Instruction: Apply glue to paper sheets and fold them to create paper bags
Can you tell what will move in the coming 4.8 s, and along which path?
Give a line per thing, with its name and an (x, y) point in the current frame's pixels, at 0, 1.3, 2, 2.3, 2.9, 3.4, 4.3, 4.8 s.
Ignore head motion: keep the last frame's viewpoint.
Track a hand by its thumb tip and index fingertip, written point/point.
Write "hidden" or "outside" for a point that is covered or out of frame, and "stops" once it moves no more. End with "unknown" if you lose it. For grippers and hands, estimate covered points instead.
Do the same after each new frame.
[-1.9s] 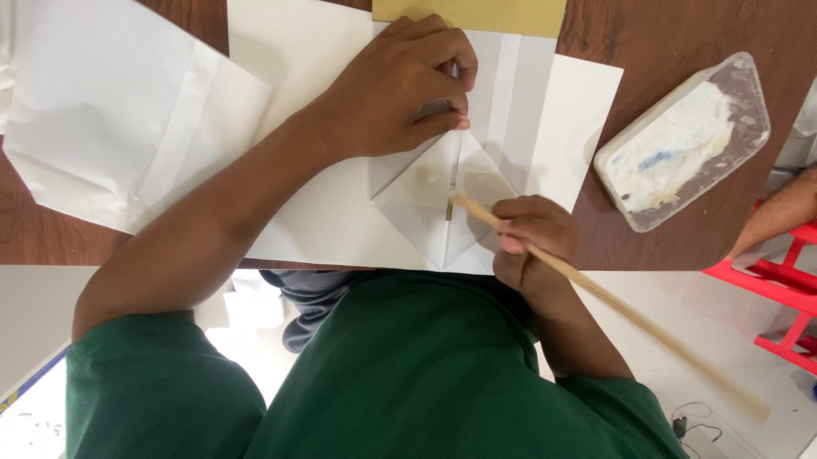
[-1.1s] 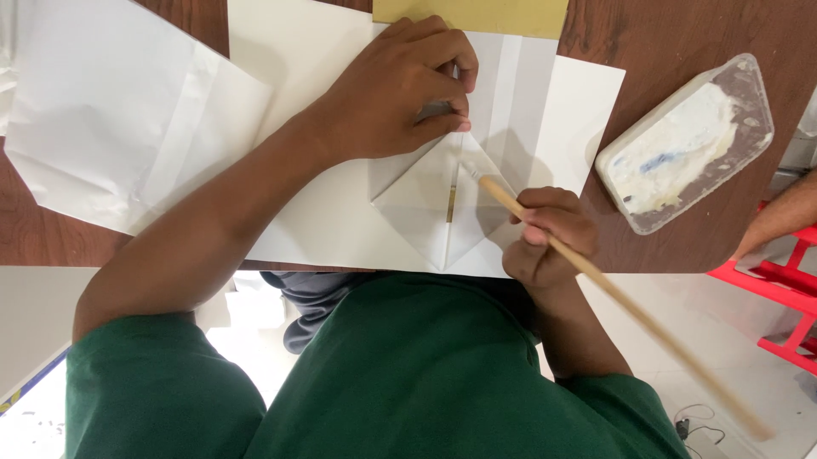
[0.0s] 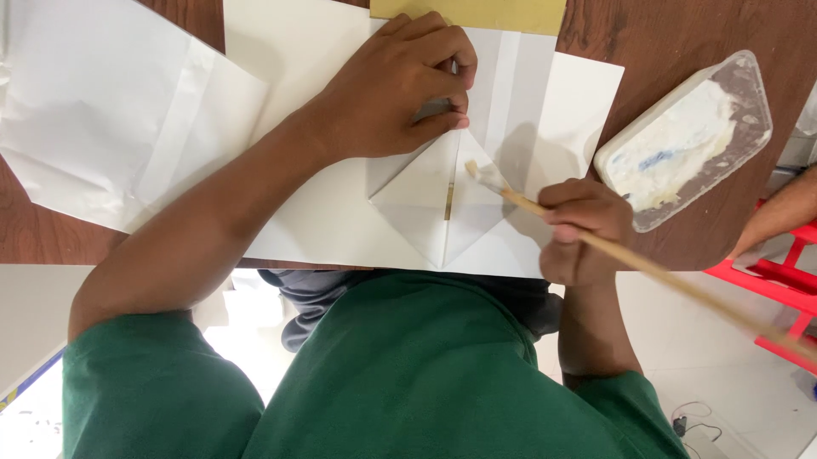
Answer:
long wooden glue brush: (638, 265) (641, 250) (649, 240) (652, 237) (736, 263) (611, 241) (644, 179) (667, 166)
white paper bag with yellow card insert: (461, 133) (461, 131) (460, 131) (461, 131) (458, 116) stops
left hand: (469, 118)/(452, 116) (467, 116)/(453, 121) (467, 118)/(450, 116) (469, 118)/(449, 115) (453, 98)/(455, 69) (610, 237)/(614, 240) (654, 142)/(648, 155) (626, 144)/(625, 133)
right hand: (563, 227)/(545, 216) (563, 201)/(549, 186) (590, 216)/(564, 204) (596, 213)/(567, 202) (749, 273)/(687, 220) (650, 233)/(644, 230) (807, 195)/(801, 197) (816, 194)/(790, 199)

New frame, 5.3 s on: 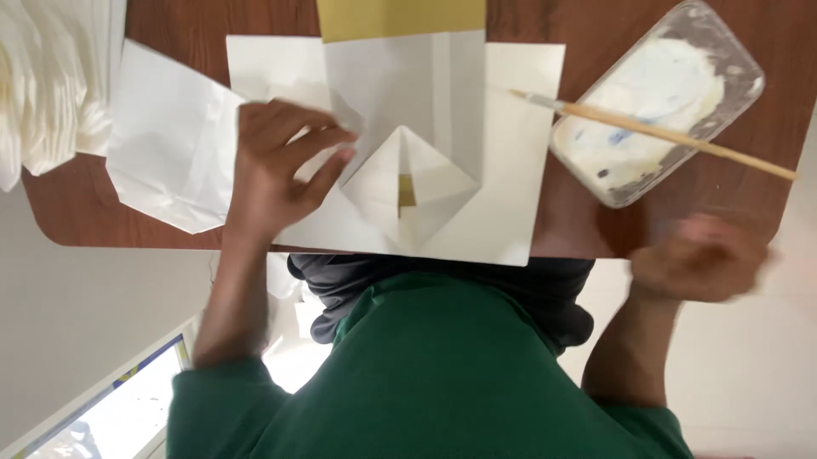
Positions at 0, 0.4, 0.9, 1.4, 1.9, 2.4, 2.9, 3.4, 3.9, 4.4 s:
left hand: (350, 141)/(351, 139) (379, 164)/(364, 154) (375, 160)/(357, 152) (362, 154)/(363, 154) (362, 158)/(369, 157) (394, 162)/(368, 151) (383, 160)/(385, 90) (381, 162)/(386, 77) (371, 157)/(385, 79) (364, 135)/(367, 85)
right hand: (699, 232)/(704, 227) (421, 157)/(433, 127) (438, 149)/(439, 143) (440, 147)/(426, 147) (439, 159)/(423, 163) (403, 157)/(429, 155) (428, 149)/(430, 135) (381, 192)/(429, 136) (430, 147)/(434, 141) (438, 181)/(439, 169)

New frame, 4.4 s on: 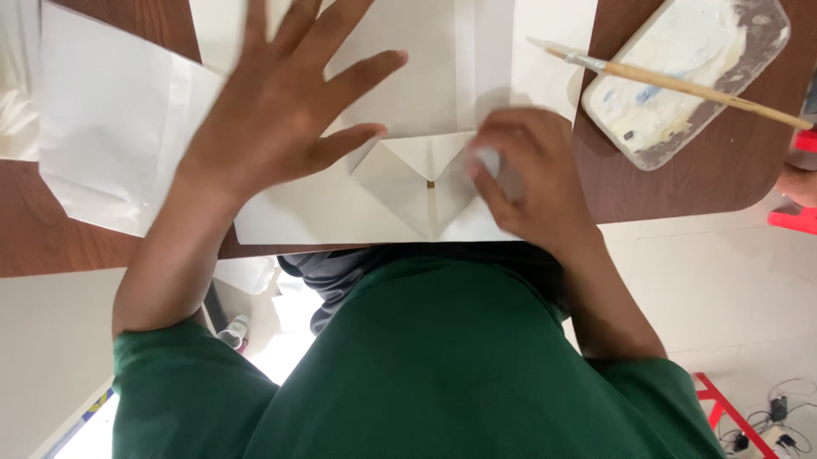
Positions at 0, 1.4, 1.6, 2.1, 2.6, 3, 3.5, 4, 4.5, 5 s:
white paper bag with yellow card insert: (423, 89) (438, 99) stops
left hand: (384, 114)/(394, 54) (421, 215)/(435, 224) (427, 218)/(434, 225) (423, 214)/(424, 219) (426, 206)/(414, 211) (434, 198)/(423, 201) (446, 185)/(434, 190) (437, 178)/(444, 182) (431, 183)/(438, 178) (454, 224)/(439, 172)
right hand: (471, 161)/(473, 147) (479, 234)/(474, 215) (471, 216)/(457, 223) (492, 203)/(490, 207) (482, 189)/(490, 191) (474, 186)/(481, 189) (464, 179)/(479, 186) (458, 169)/(482, 183) (496, 170)/(498, 175) (455, 245)/(482, 164)

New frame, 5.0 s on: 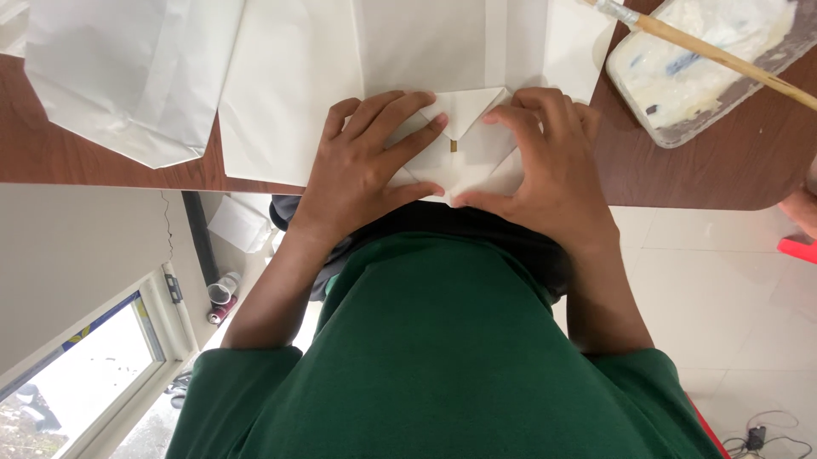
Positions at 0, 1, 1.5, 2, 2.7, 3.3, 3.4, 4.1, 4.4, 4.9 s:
long wooden glue brush: (709, 52) (709, 52) (709, 52) (758, 30) outside (780, 268) (755, 282) (810, 242) (812, 222) (807, 192)
white paper bag with yellow card insert: (453, 61) (434, 55) outside outside stops
clear plastic tub of white glue: (710, 51) (710, 51) (710, 51) (710, 51) (710, 51) (721, 70) (720, 70) (724, 66) stops
left hand: (450, 181)/(441, 122) (445, 71)/outside outside (565, 125)/(587, 73) (606, 172)/(641, 100) (655, 193)/outside (655, 192)/outside (663, 181)/(730, 6) (659, 184)/(730, 8) (708, 274)/(808, 260)
right hand: (449, 205)/(488, 120) (510, 142)/(543, 90) (692, 95)/(687, 85) outside outside outside/(811, 165) (797, 172)/(753, 168) outside/(781, 176) outside outside

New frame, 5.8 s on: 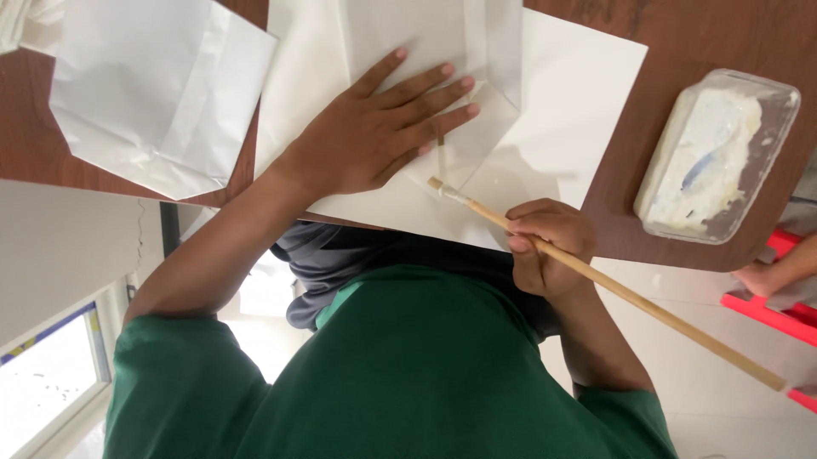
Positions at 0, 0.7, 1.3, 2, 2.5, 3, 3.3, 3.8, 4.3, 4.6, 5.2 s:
long wooden glue brush: (600, 279) (594, 261) (565, 261) (594, 298) (625, 239) (606, 284) (591, 289) (604, 276) (622, 284) (618, 282) (596, 275)
left hand: (433, 145)/(475, 108) (409, 126)/(442, 118) (411, 131)/(443, 115) (418, 124)/(447, 110) (418, 125)/(447, 112) (417, 124)/(448, 111) (418, 123)/(449, 110) (432, 120)/(448, 112) (427, 103)/(434, 101) stops
right hand: (514, 237)/(509, 227) (514, 230)/(511, 216) (485, 214)/(489, 205) (503, 242)/(520, 250) (546, 214)/(541, 215) (504, 235)/(516, 252) (509, 220)/(517, 227) (526, 216)/(525, 213) (547, 217)/(550, 218) (528, 230)/(519, 234) (496, 227)/(489, 211)

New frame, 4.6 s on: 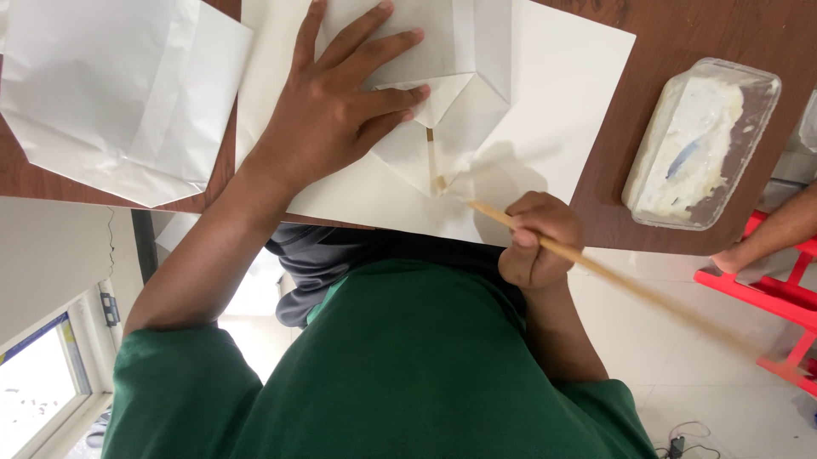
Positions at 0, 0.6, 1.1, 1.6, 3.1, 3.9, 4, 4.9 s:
long wooden glue brush: (610, 277) (590, 273) (571, 261) (567, 256) (653, 268) (701, 183) (715, 172) (732, 159)
white paper bag with yellow card insert: (421, 51) (420, 58) (418, 58) (419, 57) (423, 21) stops
left hand: (418, 101)/(422, 101) (417, 101)/(422, 96) (415, 103)/(420, 94) (416, 102)/(419, 97) (506, 225)/(547, 204) (653, 142)/(660, 150) (659, 127)/(668, 137) (645, 125)/(669, 113)
right hand: (521, 229)/(511, 231) (491, 228)/(482, 211) (480, 201)/(473, 189) (472, 199)/(470, 203) (585, 236)/(593, 232) (777, 213)/(764, 217) (791, 203)/(780, 206) outside/(797, 220)

